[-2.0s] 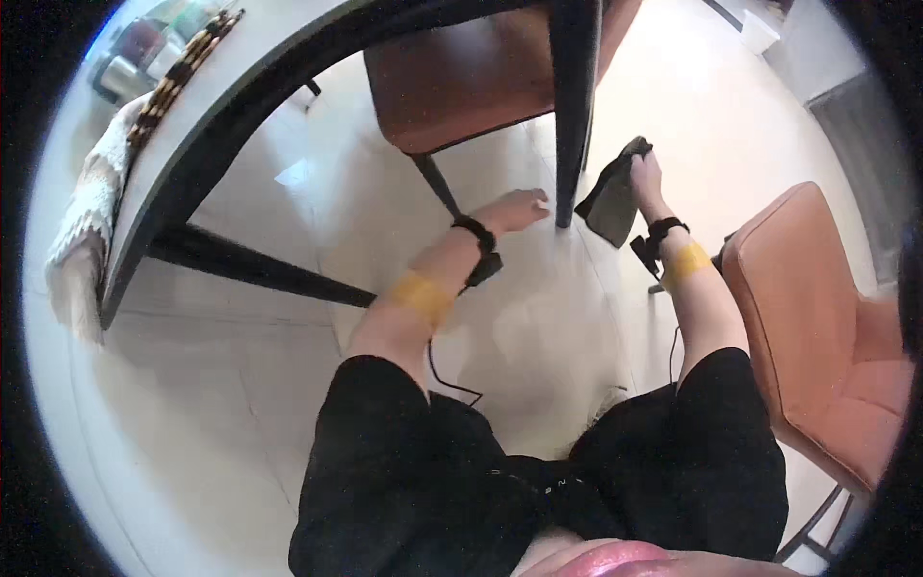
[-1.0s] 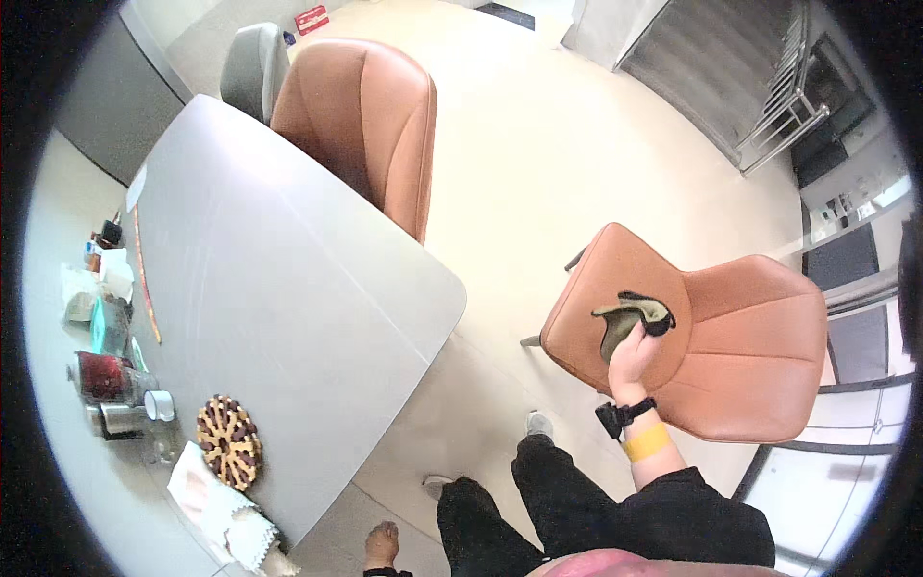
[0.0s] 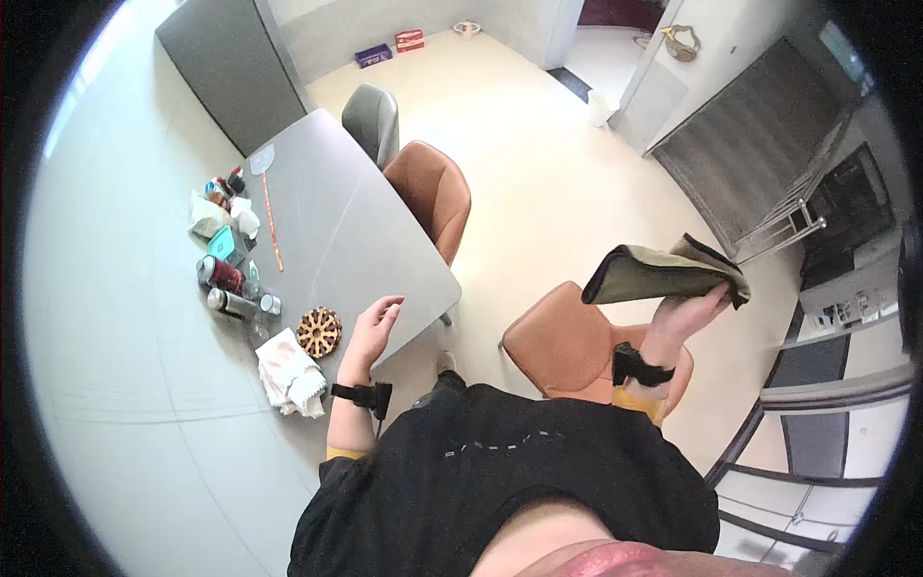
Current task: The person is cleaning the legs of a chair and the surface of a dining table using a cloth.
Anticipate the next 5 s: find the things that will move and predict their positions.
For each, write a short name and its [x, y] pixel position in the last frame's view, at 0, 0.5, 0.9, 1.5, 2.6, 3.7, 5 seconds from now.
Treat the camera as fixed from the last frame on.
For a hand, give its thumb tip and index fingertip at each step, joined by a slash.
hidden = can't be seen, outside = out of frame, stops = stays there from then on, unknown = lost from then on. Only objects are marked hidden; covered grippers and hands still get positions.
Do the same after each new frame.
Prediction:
olive green cloth with black trim: [663, 276] [565, 248] [568, 174] [547, 92] [450, 30] [306, 66] [303, 120]
left hand: [400, 308]/[404, 301] [444, 243]/[453, 241] [448, 225]/[447, 219] [442, 174]/[416, 165] [389, 108]/[365, 108] [393, 89]/[380, 95] [370, 103]/[372, 105]
right hand: [723, 281]/[722, 265] [602, 223]/[580, 214] [587, 158]/[569, 151] [563, 81]/[546, 77] [449, 24]/[442, 30] [295, 63]/[293, 70] [288, 119]/[295, 127]

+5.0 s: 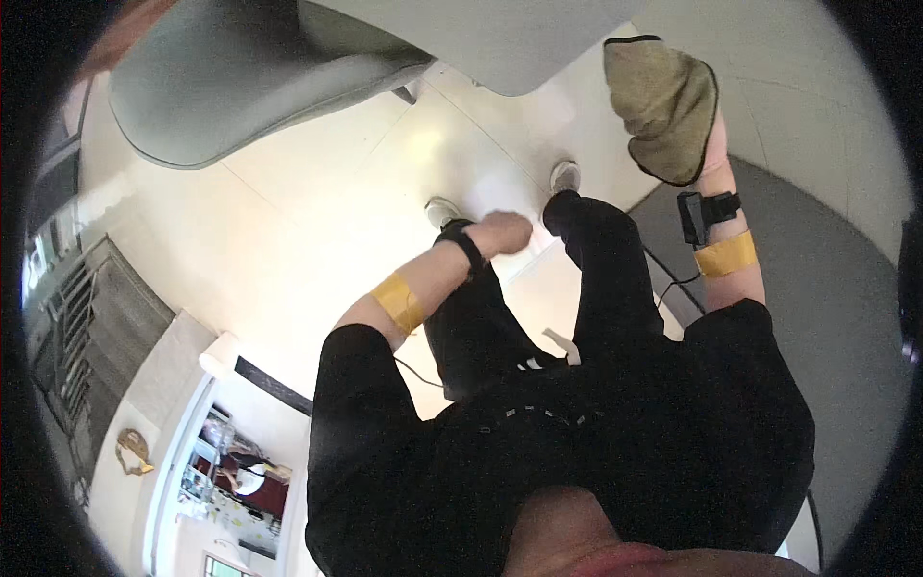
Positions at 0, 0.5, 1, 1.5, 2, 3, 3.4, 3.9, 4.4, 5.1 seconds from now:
olive green cloth with black trim: [665, 107] [621, 39] [576, 13] [531, 30] [512, 30] [527, 48] [523, 34] [510, 36] [513, 30] [505, 8]
left hand: [518, 242]/[516, 241] [481, 74]/[474, 68] [512, 61]/[499, 58] [543, 68]/[537, 40] [521, 46]/[479, 30] [511, 40]/[485, 26] [514, 48]/[473, 32] [467, 23]/[459, 17] [470, 6]/outside [508, 26]/[479, 3]
right hand: [707, 93]/[671, 78] [655, 18]/[627, 4] outside [598, 2]/outside [534, 14]/outside [539, 7]/outside [531, 9]/outside [552, 3]/outside outside [525, 11]/[504, 4]

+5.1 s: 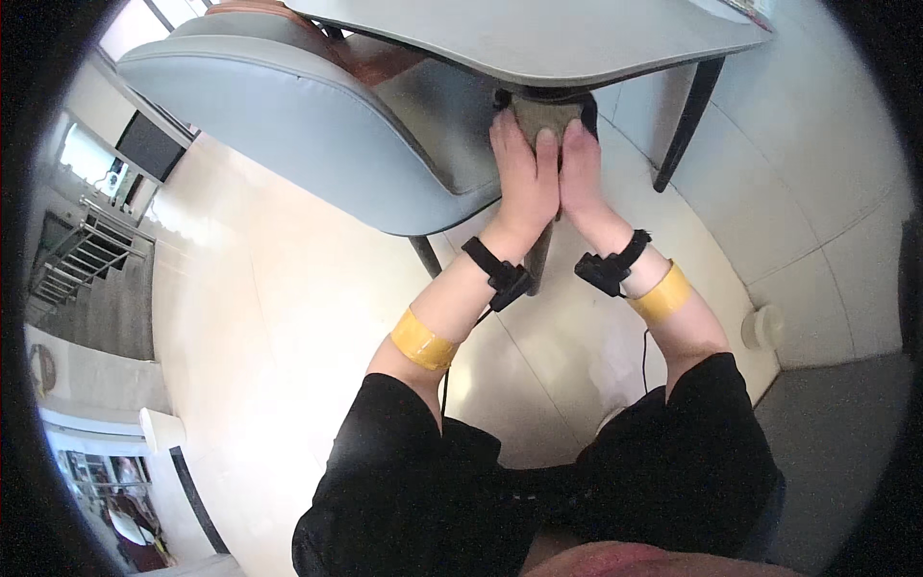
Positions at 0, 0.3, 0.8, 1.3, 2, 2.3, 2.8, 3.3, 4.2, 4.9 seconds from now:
olive green cloth with black trim: [545, 115] [544, 108] [544, 128] [539, 188] [539, 182] [537, 199] [543, 163] [540, 148] [550, 107] [544, 87]
left hand: [546, 133]/[514, 108] [544, 116]/[518, 98] [555, 144]/[523, 121] [551, 196]/[517, 168] [551, 194]/[513, 165] [549, 208]/[518, 183] [559, 187]/[512, 158] [564, 172]/[516, 141] [583, 101]/[525, 74] [540, 101]/[525, 78]
right hand: [568, 117]/[547, 124] [568, 99]/[547, 112] [573, 128]/[548, 143] [564, 178]/[547, 185] [560, 169]/[554, 158] [559, 182]/[549, 182] [562, 156]/[552, 146] [570, 138]/[546, 134] [584, 80]/[551, 73] [574, 88]/[556, 92]

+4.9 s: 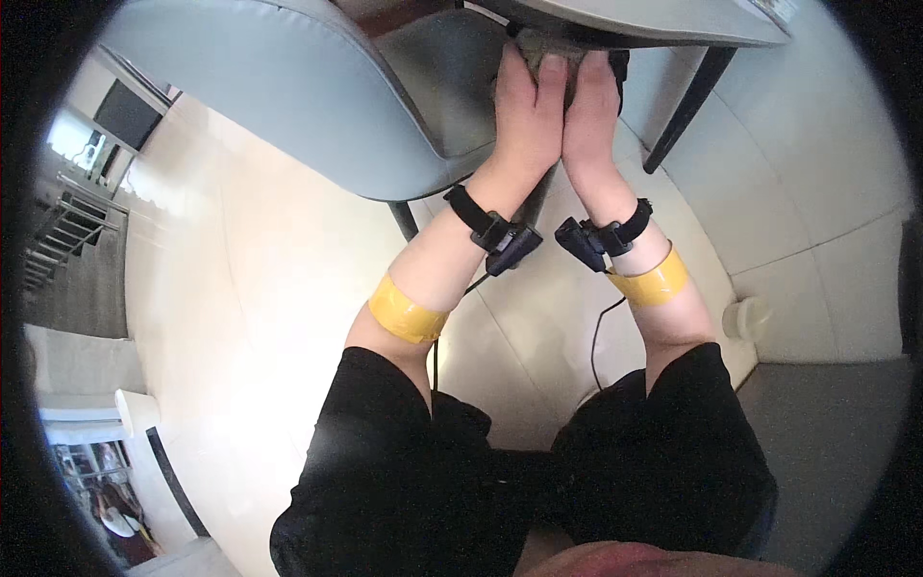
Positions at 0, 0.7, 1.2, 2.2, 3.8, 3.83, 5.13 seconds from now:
olive green cloth with black trim: [555, 50] [560, 52] [574, 70] [556, 102] [544, 114] [539, 129] [540, 138]
left hand: [552, 63]/[536, 40] [544, 61]/[532, 38] [524, 58]/[538, 50] [540, 98]/[526, 85] [562, 132]/[522, 103] [557, 152]/[520, 125] [555, 165]/[517, 120]
right hand: [589, 54]/[567, 58] [565, 59]/[554, 59] [544, 66]/[550, 56] [576, 102]/[567, 99] [579, 106]/[557, 99] [571, 126]/[558, 117] [574, 106]/[544, 99]

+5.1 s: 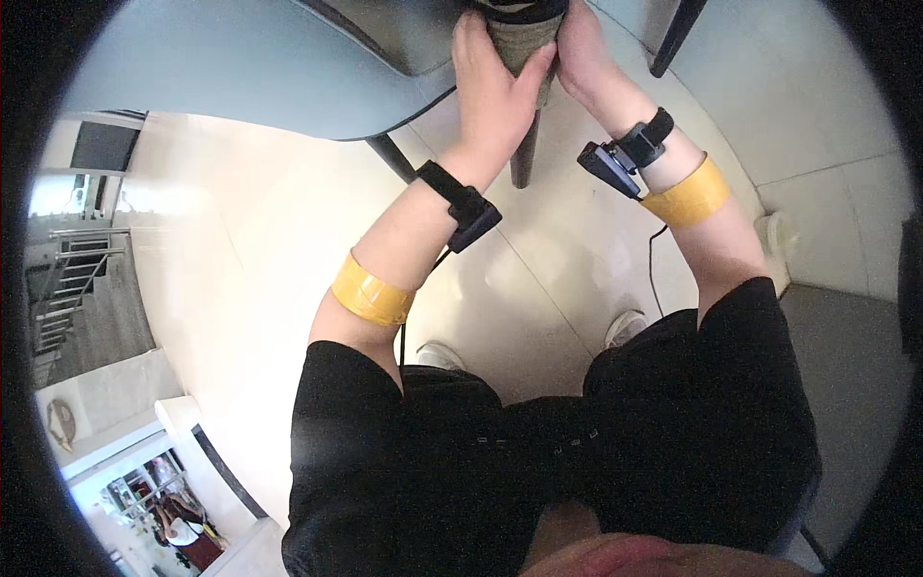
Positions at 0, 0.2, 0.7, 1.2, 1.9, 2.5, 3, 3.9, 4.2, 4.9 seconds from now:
olive green cloth with black trim: [522, 39] [525, 86] [539, 53] [556, 75] [556, 24] [559, 6] outside [540, 67] [528, 71] [540, 74]
left hand: [545, 65]/[489, 23] [546, 107]/[491, 72] [559, 74]/[478, 25] [562, 98]/[507, 54] [556, 40]/outside [513, 5]/outside outside [516, 68]/[507, 56] [528, 77]/[502, 55] [550, 90]/[510, 54]
right hand: [556, 1]/outside [539, 48]/[515, 47] [551, 10]/[519, 12] [562, 37]/[542, 37] outside [587, 2]/outside outside [556, 53]/[532, 51] [538, 56]/[516, 56] [552, 52]/[533, 48]

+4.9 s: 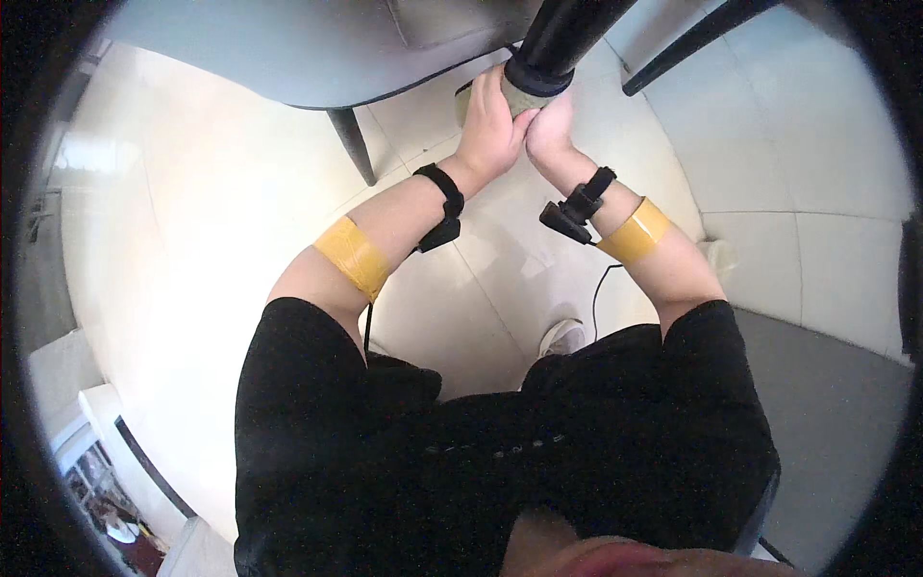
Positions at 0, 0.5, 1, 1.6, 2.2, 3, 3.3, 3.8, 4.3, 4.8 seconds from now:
olive green cloth with black trim: [525, 92] [495, 138] [497, 107] [470, 165] [463, 176] [459, 160] [467, 97] [487, 106] [504, 110] [509, 113]
left hand: [532, 112]/[501, 65] [501, 144]/[487, 115] [519, 134]/[498, 104] [467, 177]/[453, 157] [469, 184]/[452, 171] [364, 220]/[359, 188] [289, 185]/[289, 163] [486, 182]/[475, 165] [446, 114]/[440, 112] [459, 103]/[439, 85]
right hand: [544, 72]/[524, 61] [501, 110]/[482, 113] [514, 89]/[492, 89] [463, 146]/[445, 153] [462, 166]/[450, 177] [460, 160]/[449, 152] [476, 97]/[459, 91] [476, 134]/[468, 117] [525, 93]/[518, 77] [552, 87]/[555, 65]

